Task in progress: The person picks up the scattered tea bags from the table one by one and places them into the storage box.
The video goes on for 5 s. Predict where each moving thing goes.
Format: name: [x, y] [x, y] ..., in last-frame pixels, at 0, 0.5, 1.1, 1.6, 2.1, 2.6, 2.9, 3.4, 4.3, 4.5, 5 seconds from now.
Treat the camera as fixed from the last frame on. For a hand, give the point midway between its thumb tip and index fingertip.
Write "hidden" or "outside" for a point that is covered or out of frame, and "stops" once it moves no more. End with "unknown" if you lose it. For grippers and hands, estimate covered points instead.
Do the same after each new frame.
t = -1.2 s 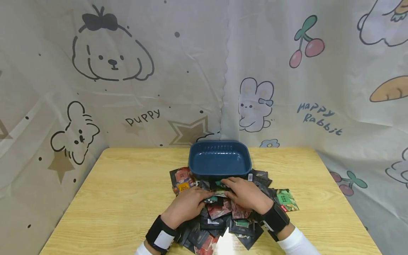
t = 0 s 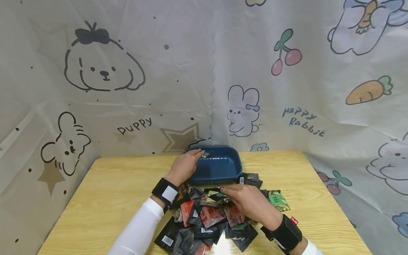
teal-label floral tea bag: [204, 154] [203, 166] [203, 166] [203, 166] [203, 166] [203, 166] [203, 166] hidden hidden hidden hidden
teal-label floral tea bag: [220, 195] [224, 172] [216, 165] [216, 165] [216, 165] [216, 165] [216, 165] [216, 165] [216, 165] [216, 165] hidden
yellow-label tea bag: [210, 200] [210, 200] hidden hidden [211, 199] [199, 160] [198, 151] [197, 170] stops
black tea bag: hidden [251, 205] [251, 205] [251, 205] [251, 205] [253, 196] [254, 198] [251, 193] [223, 146] [221, 169] [221, 169]
left hand: [198, 155] [203, 168] [215, 203] [216, 201] [210, 197] [200, 160] [197, 150] [201, 158] [213, 218] [213, 217] [210, 212]
right hand: [219, 191] [225, 171] [213, 155] [232, 170] [238, 202] [243, 200] [247, 198] [247, 193] [217, 148] [213, 154] [222, 179]

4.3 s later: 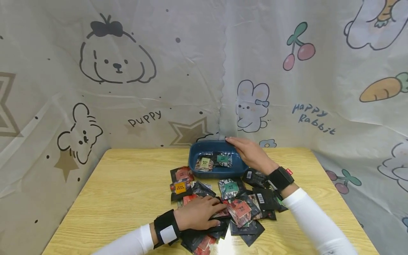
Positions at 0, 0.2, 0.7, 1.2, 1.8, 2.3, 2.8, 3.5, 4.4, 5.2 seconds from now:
black tea bag: [232, 140] [230, 163] [230, 163] [230, 163] [230, 163] [230, 163] [230, 163] [230, 163] hidden hidden
pink-red tea bag: [220, 209] [220, 208] [222, 203] [220, 202] [211, 157] [217, 141] [216, 161] stops
pink-red tea bag: [240, 211] [240, 211] [240, 211] [240, 211] [250, 210] [253, 207] [252, 194] [229, 148] [227, 161] [227, 161]
left hand: [219, 211] [219, 210] [217, 205] [214, 201] [208, 158] [217, 144] [215, 163] [206, 212] [208, 217] [216, 218]
right hand: [225, 143] [221, 148] [230, 173] [239, 209] [239, 203] [242, 202] [245, 189] [225, 146] [229, 166] [226, 188]

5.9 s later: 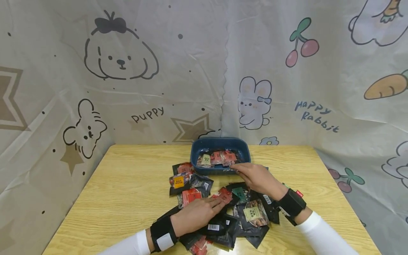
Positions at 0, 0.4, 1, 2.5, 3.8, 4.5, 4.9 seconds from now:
teal-label floral tea bag: [236, 169] [231, 151] [227, 162] [227, 162] hidden hidden hidden
black tea bag: [214, 208] [206, 198] [197, 149] [213, 159] stops
red tea bag: [224, 196] [224, 196] [224, 196] [219, 188] [229, 155] stops
bright red tea bag: [191, 197] [191, 197] [191, 197] [191, 197] hidden [195, 193] [198, 163]
left hand: [216, 206] [206, 202] [194, 152] [197, 189] [199, 204] [195, 193] [195, 166]
right hand: [229, 168] [225, 152] [225, 169] [219, 186] [228, 154] [222, 197] [206, 227]

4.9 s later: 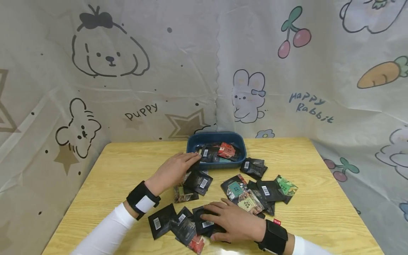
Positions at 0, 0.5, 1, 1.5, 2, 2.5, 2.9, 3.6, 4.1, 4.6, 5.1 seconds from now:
bright red tea bag: [193, 159] [204, 139] [200, 156] stops
black tea bag: [205, 220] [205, 220] [205, 219] [205, 216] [210, 204] [227, 142] [221, 129] [223, 150] stops
black tea bag: [184, 225] [184, 225] [184, 225] [184, 225] [184, 225] [184, 225] [188, 226] [198, 223] [198, 216] [197, 187] [201, 162]
left hand: [191, 162] [203, 138] [204, 141] [196, 155] [190, 187] [189, 231] [193, 228] [199, 224] [197, 217] [194, 188] [196, 162]
right hand: [202, 222] [199, 228] [198, 228] [200, 222] [207, 200] [221, 144] [217, 132] [223, 161] [220, 228] [219, 229] [219, 224]

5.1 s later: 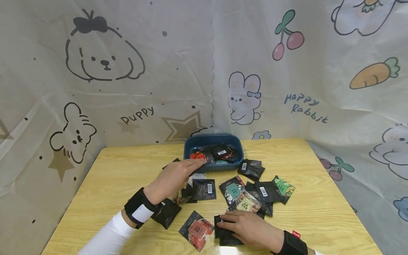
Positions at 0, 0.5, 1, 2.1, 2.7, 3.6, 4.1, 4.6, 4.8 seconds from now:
black tea bag: [198, 164] [204, 137] [200, 155] [200, 155] [200, 155] hidden hidden hidden hidden
black tea bag: [224, 225] [223, 223] [232, 197] [218, 129] [222, 151] stops
red and black tea bag: [197, 230] [197, 230] [197, 230] [197, 230] [196, 222] [197, 155] [206, 144] [201, 154] [201, 154]
black tea bag: [231, 239] [231, 239] [231, 239] [231, 239] [231, 239] [231, 239] [231, 239] [223, 232] [223, 223]
left hand: [193, 165] [202, 140] [201, 157] [200, 233] [202, 228] [192, 157] [201, 145] [192, 160] [181, 179]
right hand: [217, 226] [218, 224] [227, 198] [214, 133] [217, 144] [221, 241] [217, 242] [217, 240] [219, 226]

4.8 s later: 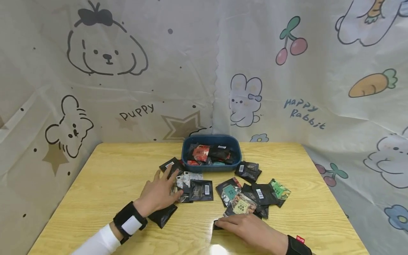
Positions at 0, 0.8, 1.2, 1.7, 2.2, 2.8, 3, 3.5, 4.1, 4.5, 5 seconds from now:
black tea bag: [221, 225] [237, 159] [227, 145] [217, 158] stops
black tea bag: [163, 215] [166, 205] [167, 205] [172, 204] [169, 177] [193, 154] [195, 152] [198, 155] [195, 155] stops
yellow-label tea bag: [242, 205] [242, 205] [242, 205] [242, 205] [242, 205] [242, 205] [242, 205] [230, 207] [231, 204] [236, 192] [240, 164]
left hand: [178, 179] [172, 205] [168, 204] [168, 202] [167, 176] [187, 158] [190, 153] [197, 153] [197, 187] [197, 189] [194, 186]
right hand: [216, 227] [232, 160] [222, 147] [215, 146] [228, 162] [234, 213] [231, 212] [223, 211] [223, 205] [230, 192] [237, 162]

